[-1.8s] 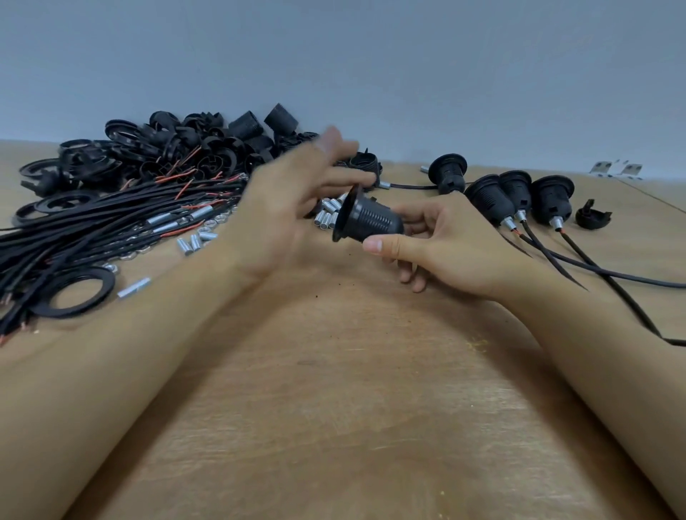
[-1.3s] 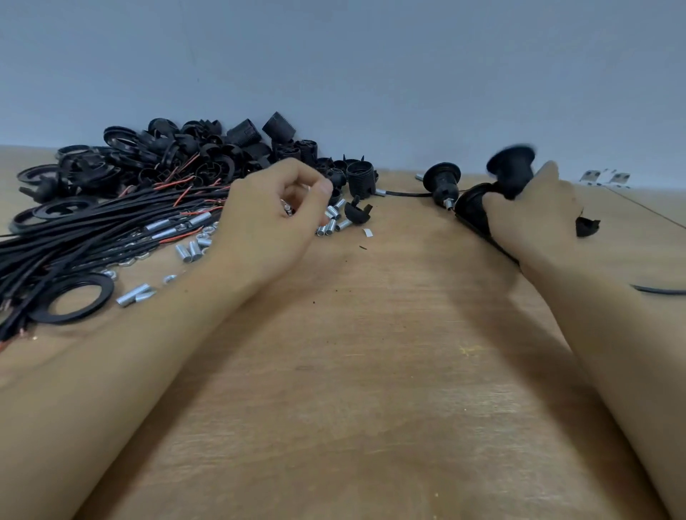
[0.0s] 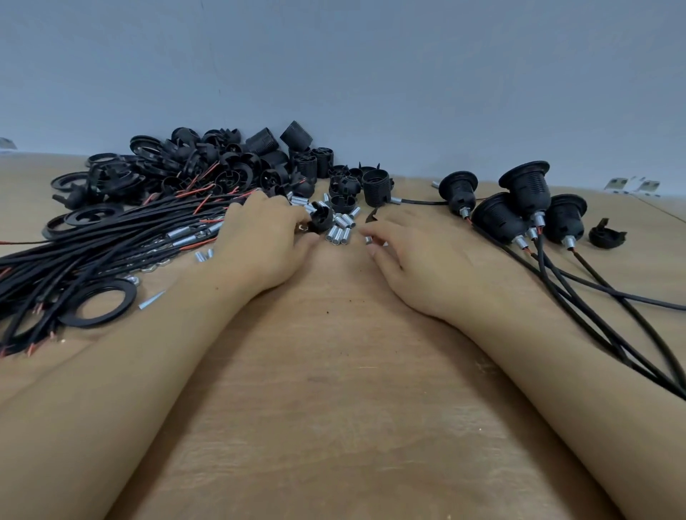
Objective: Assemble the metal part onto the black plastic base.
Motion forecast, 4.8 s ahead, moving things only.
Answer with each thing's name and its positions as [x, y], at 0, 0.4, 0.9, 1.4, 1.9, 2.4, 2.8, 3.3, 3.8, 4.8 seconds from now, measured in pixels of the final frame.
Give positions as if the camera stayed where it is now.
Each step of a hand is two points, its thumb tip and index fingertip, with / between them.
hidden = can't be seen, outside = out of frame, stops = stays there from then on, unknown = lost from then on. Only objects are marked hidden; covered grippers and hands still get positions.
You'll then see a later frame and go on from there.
threaded metal tube: [370, 239] [366, 238] [364, 246] [359, 252] [348, 258] [342, 258] [364, 231] stops
small metal hex nut: hidden hidden hidden [345, 233] [333, 219] [345, 221] [356, 231] [356, 224] stops
left hand: [320, 226]/[311, 214] [314, 224]/[310, 234] [329, 235]/[344, 229] [341, 237]/[350, 231] [327, 225]/[333, 212] [338, 226]/[340, 219] [352, 231]/[358, 223] [353, 219]/[363, 221] [353, 226]/[361, 217] [354, 230]/[364, 220]
right hand: [372, 240]/[361, 233] [374, 247]/[374, 251] [369, 246]/[373, 254] [358, 252]/[363, 261] [350, 258]/[346, 261] [343, 254]/[339, 255] [369, 232]/[363, 225] [370, 225]/[362, 216] [371, 221]/[369, 225] [366, 231]/[368, 229]

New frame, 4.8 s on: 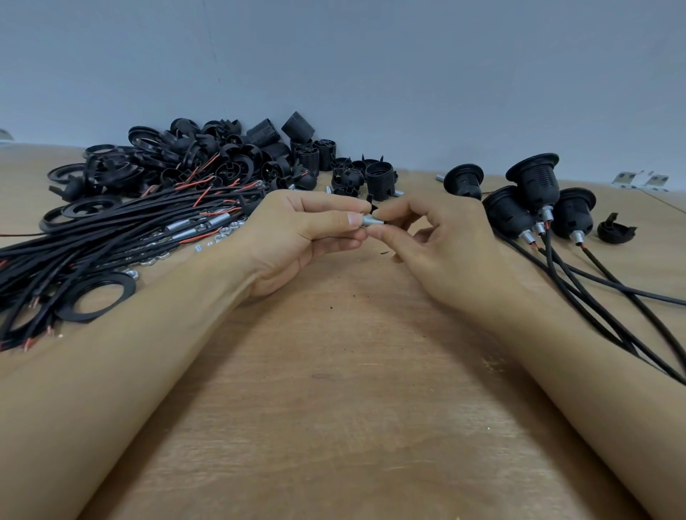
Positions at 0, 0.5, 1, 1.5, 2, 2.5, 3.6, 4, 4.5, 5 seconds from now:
threaded metal tube: [373, 221] [372, 219] [373, 223] [372, 224] [373, 217] [385, 213] [395, 213] [398, 213] [382, 212] [384, 204]
small metal hex nut: [364, 220] [365, 219] [364, 222] [363, 224] [368, 217] [381, 213] [394, 213] [398, 213] [384, 212] [378, 203]
black plastic dome base: hidden hidden hidden hidden hidden hidden hidden [273, 198] [331, 202] [358, 213]
left hand: [358, 224]/[369, 213] [358, 218]/[370, 215] [356, 218]/[366, 216] [357, 218]/[368, 222] [338, 227]/[368, 197] [331, 157]/[360, 173] [278, 142]/[289, 145] [288, 202]/[286, 189] [324, 186]/[331, 169] [347, 200]/[357, 191]
right hand: [371, 225]/[373, 223] [372, 222]/[376, 222] [374, 225]/[379, 224] [372, 224]/[378, 223] [379, 210]/[384, 231] [394, 202]/[390, 227] [403, 191]/[400, 226] [406, 193]/[402, 230] [391, 207]/[389, 222] [382, 214]/[386, 203]

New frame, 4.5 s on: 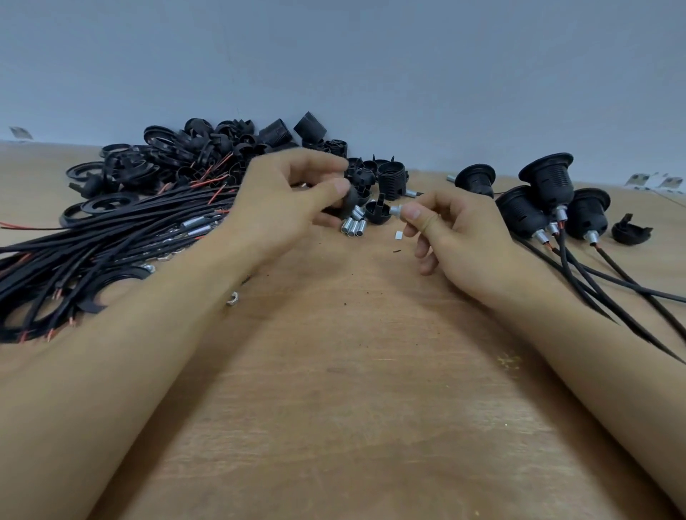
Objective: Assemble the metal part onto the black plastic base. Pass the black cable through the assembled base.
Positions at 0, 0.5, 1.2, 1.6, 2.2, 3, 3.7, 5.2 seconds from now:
threaded metal tube: [397, 210] [399, 202] [396, 213] [396, 210] [400, 215] [398, 215] [416, 209] [447, 186]
small metal hex nut: [398, 210] [393, 200] [393, 213] [392, 210] [391, 214] [393, 215] [414, 209] hidden
black plastic dome base: [345, 199] [373, 211] [378, 212] [376, 210] [376, 215] [378, 218] [402, 207] [432, 171]
left hand: [339, 184]/[346, 167] [361, 198]/[371, 189] [372, 203]/[380, 189] [371, 200]/[378, 188] [377, 202]/[379, 193] [381, 205]/[381, 199] [294, 166]/[287, 165] [352, 215]/[343, 208]
right hand: [405, 205]/[404, 219] [397, 212]/[402, 200] [403, 202]/[403, 229] [404, 190]/[401, 210] [405, 181]/[399, 226] [396, 193]/[403, 238] [417, 189]/[419, 232] [455, 164]/[442, 205]

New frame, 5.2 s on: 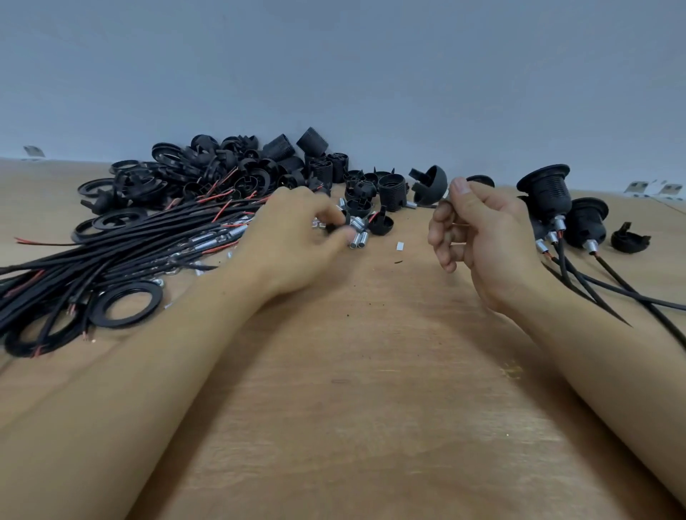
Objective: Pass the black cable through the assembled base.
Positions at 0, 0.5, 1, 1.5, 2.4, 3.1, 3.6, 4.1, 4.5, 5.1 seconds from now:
threaded metal tube: [445, 199] [445, 198] [436, 207] [446, 211] hidden hidden hidden hidden hidden [390, 243]
black plastic dome base: [430, 185] [428, 186] [420, 198] [429, 197] [434, 198] [432, 195] [428, 198] [418, 189] [401, 200] [386, 223]
black cable with red and black wires: [334, 227] [314, 260] [319, 153] [322, 158] [325, 156] [322, 150] [317, 150] [317, 151] [322, 155] [331, 162]
left hand: [353, 228]/[344, 221] [304, 264]/[298, 266] [295, 139]/[298, 134] [299, 150]/[292, 142] [305, 148]/[298, 139] [300, 143]/[291, 132] [297, 145]/[289, 131] [307, 148]/[301, 136] [308, 146]/[308, 141] [322, 149]/[326, 146]
right hand: [453, 178]/[440, 218] [451, 180]/[441, 219] [437, 191]/[431, 231] [444, 194]/[440, 230] [444, 197]/[438, 225] [444, 196]/[435, 226] [440, 195]/[435, 225] [438, 195]/[413, 200] [416, 219]/[402, 231] [394, 246]/[376, 262]

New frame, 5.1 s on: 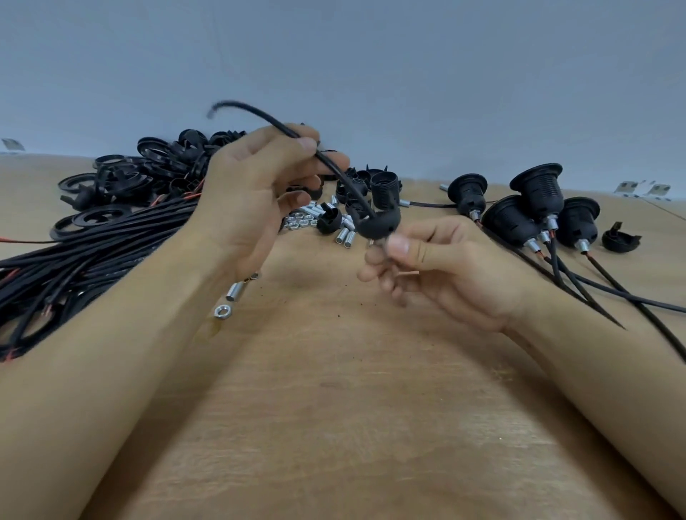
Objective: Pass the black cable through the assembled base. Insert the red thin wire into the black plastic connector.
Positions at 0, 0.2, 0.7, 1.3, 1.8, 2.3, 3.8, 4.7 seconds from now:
threaded metal tube: [383, 242] [380, 231] [417, 201] hidden hidden hidden [441, 253] hidden
black plastic dome base: [378, 221] [374, 210] [435, 183] hidden hidden hidden [423, 259] [431, 277]
black cable with red and black wires: [322, 158] [351, 169] [453, 163] [372, 227] [399, 216] [385, 213] [394, 256] [433, 245]
left hand: [312, 144]/[316, 141] [362, 184]/[371, 178] [395, 230]/[396, 236] [354, 219]/[362, 223] [368, 205]/[362, 205] [362, 201]/[365, 209] [377, 244]/[365, 259] [368, 229]/[368, 246]
right hand: [386, 245]/[368, 262] [388, 230]/[365, 250] [402, 210]/[395, 213] [347, 249]/[366, 294] [400, 229]/[390, 231] [385, 223]/[373, 223] [417, 198]/[436, 219] [410, 201]/[404, 213]

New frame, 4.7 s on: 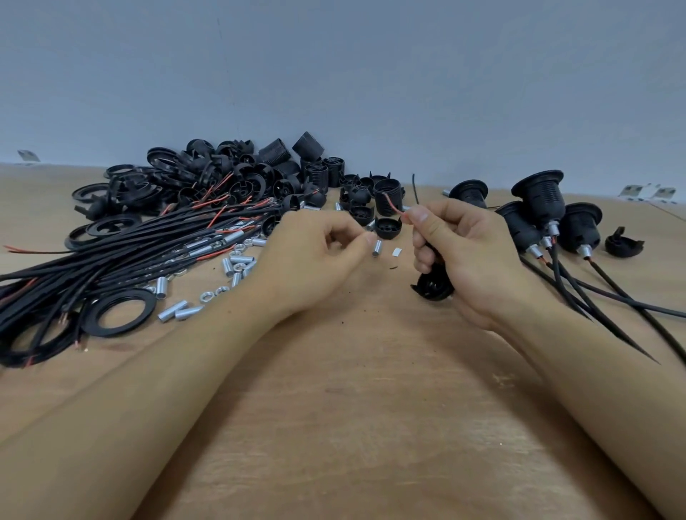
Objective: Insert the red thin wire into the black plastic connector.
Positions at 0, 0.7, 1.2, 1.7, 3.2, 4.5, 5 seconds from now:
black plastic dome base: [433, 284] [445, 277] [414, 291] hidden hidden hidden hidden
black cable with red and black wires: [434, 253] [449, 254] [416, 233] [436, 232] [431, 244] [414, 260] [413, 265]
black cylindrical plastic connector: [388, 197] [395, 179] [340, 237] [341, 241] [350, 240] [354, 246] [353, 248]
left hand: [371, 237]/[371, 254] [400, 187]/[393, 161] [342, 199]/[355, 235] [346, 204]/[343, 240] [342, 212]/[353, 249] [342, 217]/[348, 247] [343, 218]/[350, 247]
right hand: [411, 210]/[405, 221] [427, 197]/[424, 207] [374, 224]/[374, 231] [380, 225]/[382, 236] [380, 246]/[375, 251] [364, 252]/[369, 259] [363, 257]/[365, 263]

